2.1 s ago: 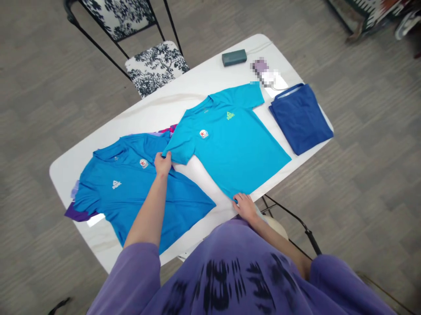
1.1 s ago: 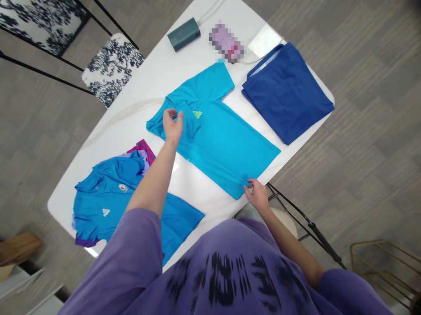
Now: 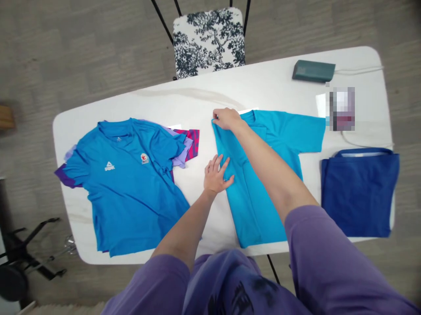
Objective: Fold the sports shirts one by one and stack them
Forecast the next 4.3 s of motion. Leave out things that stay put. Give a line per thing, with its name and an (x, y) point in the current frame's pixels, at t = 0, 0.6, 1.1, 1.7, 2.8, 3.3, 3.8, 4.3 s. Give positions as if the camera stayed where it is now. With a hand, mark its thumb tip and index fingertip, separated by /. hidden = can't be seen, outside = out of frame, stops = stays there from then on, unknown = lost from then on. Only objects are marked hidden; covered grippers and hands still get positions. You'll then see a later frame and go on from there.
turquoise sports shirt: (266, 175) (260, 178) (266, 177) (273, 187) (281, 207) (258, 194) (259, 194) (258, 189)
left hand: (232, 176)/(229, 158) (236, 179)/(230, 159) (241, 184)/(233, 160) (326, 146)/(316, 143) (265, 126)/(253, 128) (226, 140)/(224, 139) (274, 125)/(263, 124) (271, 116)/(263, 113)
right hand: (212, 122)/(213, 120) (259, 129)/(265, 128) (275, 183)/(276, 177) (328, 237)/(330, 233) (317, 264)/(308, 256) (283, 255)/(277, 249) (274, 247)/(273, 242) (271, 248)/(269, 245)

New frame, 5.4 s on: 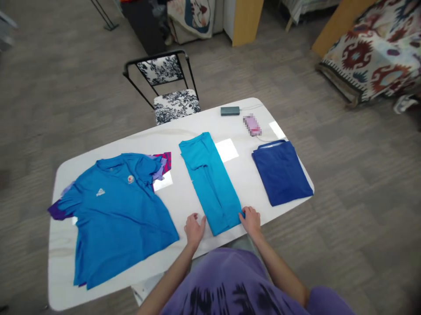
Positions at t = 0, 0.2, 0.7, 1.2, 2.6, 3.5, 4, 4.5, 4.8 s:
turquoise sports shirt: (210, 184) (212, 185) (216, 201) (210, 200) (222, 188) (286, 167) (278, 163) stops
left hand: (210, 215)/(205, 212) (223, 231)/(215, 237) unknown
right hand: (243, 213)/(244, 212) (245, 220)/(244, 218) (258, 264)/(249, 254) (241, 235)/(238, 216) (250, 195)/(254, 189) (308, 158)/(307, 152) (268, 219)/(270, 214) (158, 199)/(165, 196) (133, 171)/(139, 168)

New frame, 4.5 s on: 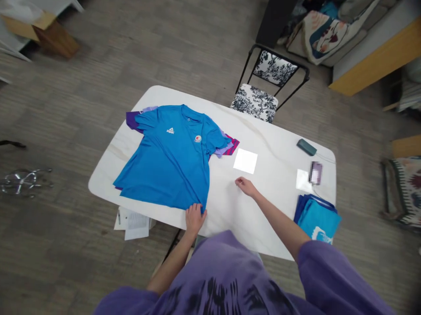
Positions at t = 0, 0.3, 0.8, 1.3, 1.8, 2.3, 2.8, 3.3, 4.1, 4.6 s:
blue sports shirt with white logo: (173, 159) (173, 158) (173, 158) (183, 166) (229, 185) (246, 189) (246, 189) (248, 185) (248, 185) (250, 189)
left hand: (205, 211)/(205, 209) (197, 210)/(200, 210) (194, 215)/(196, 218) (211, 230)/(210, 232) (277, 247)/(276, 246) (273, 186)/(269, 181) (262, 150)/(260, 140) (245, 203)/(242, 189) (235, 223)/(233, 210) (225, 144)/(223, 144)
right hand: (235, 182)/(239, 183) (219, 141)/(221, 141) (226, 137)/(228, 137) (246, 142)/(247, 142) (293, 163)/(292, 162) (302, 169)/(300, 165) (276, 163)/(284, 150) (281, 214)/(282, 205) (283, 242)/(285, 234) (223, 224)/(223, 225)

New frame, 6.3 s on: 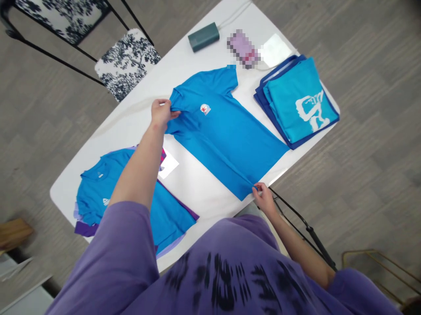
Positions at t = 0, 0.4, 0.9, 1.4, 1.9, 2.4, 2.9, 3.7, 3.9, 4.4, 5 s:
blue sports shirt with white logo: (224, 136) (225, 137) (231, 137) (235, 138) (233, 137) (229, 141) (228, 138) (220, 148) (218, 149) (216, 146) (217, 152)
left hand: (169, 92)/(166, 95) (192, 123)/(182, 118) (196, 152)/(187, 140) (195, 153)/(185, 141) (196, 153)/(183, 140) (198, 153)/(185, 141) (199, 154)/(186, 142) (224, 84)/(219, 84) (244, 60)/(235, 63) (216, 53)/(217, 59) (171, 98)/(172, 105)
right hand: (254, 189)/(254, 188) (253, 180)/(252, 179) (159, 119)/(161, 117) unknown

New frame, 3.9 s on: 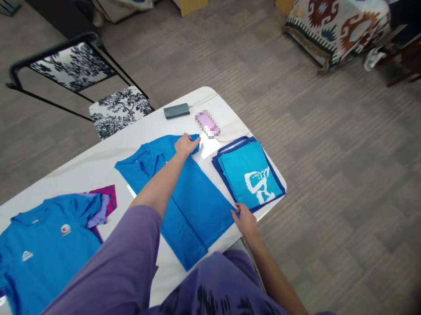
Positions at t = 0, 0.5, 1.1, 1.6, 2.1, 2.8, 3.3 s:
blue sports shirt with white logo: (184, 197) (183, 194) (164, 211) (162, 206) (160, 206) (161, 197) (160, 202)
left hand: (198, 140)/(192, 140) (171, 135)/(173, 138) (121, 167)/(123, 171) (119, 176)/(119, 175) (144, 151)/(141, 151) (143, 151)/(140, 148) (135, 195)/(137, 194)
right hand: (234, 211)/(235, 205) (229, 223)/(228, 223) (212, 245)/(209, 246) (200, 258)/(195, 256) (192, 232)/(191, 230) (195, 238)/(190, 229) (193, 242)/(188, 231)

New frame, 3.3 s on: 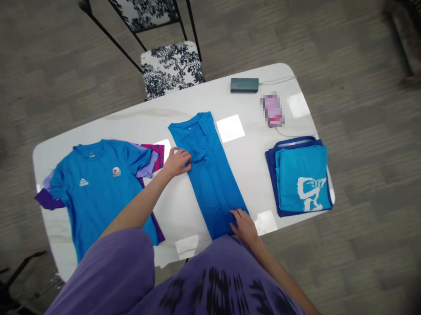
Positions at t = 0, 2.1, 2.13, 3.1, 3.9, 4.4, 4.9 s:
blue sports shirt with white logo: (210, 177) (214, 191) (214, 193) (214, 243) (209, 171) (207, 181) (262, 285)
left hand: (191, 163)/(193, 162) (232, 272)/(227, 259) (234, 278)/(228, 264) unknown
right hand: (233, 223)/(229, 212) (252, 241)/(256, 238) (252, 243)/(256, 240) outside/(259, 313) (216, 149)/(221, 143) (221, 173)/(226, 168) outside

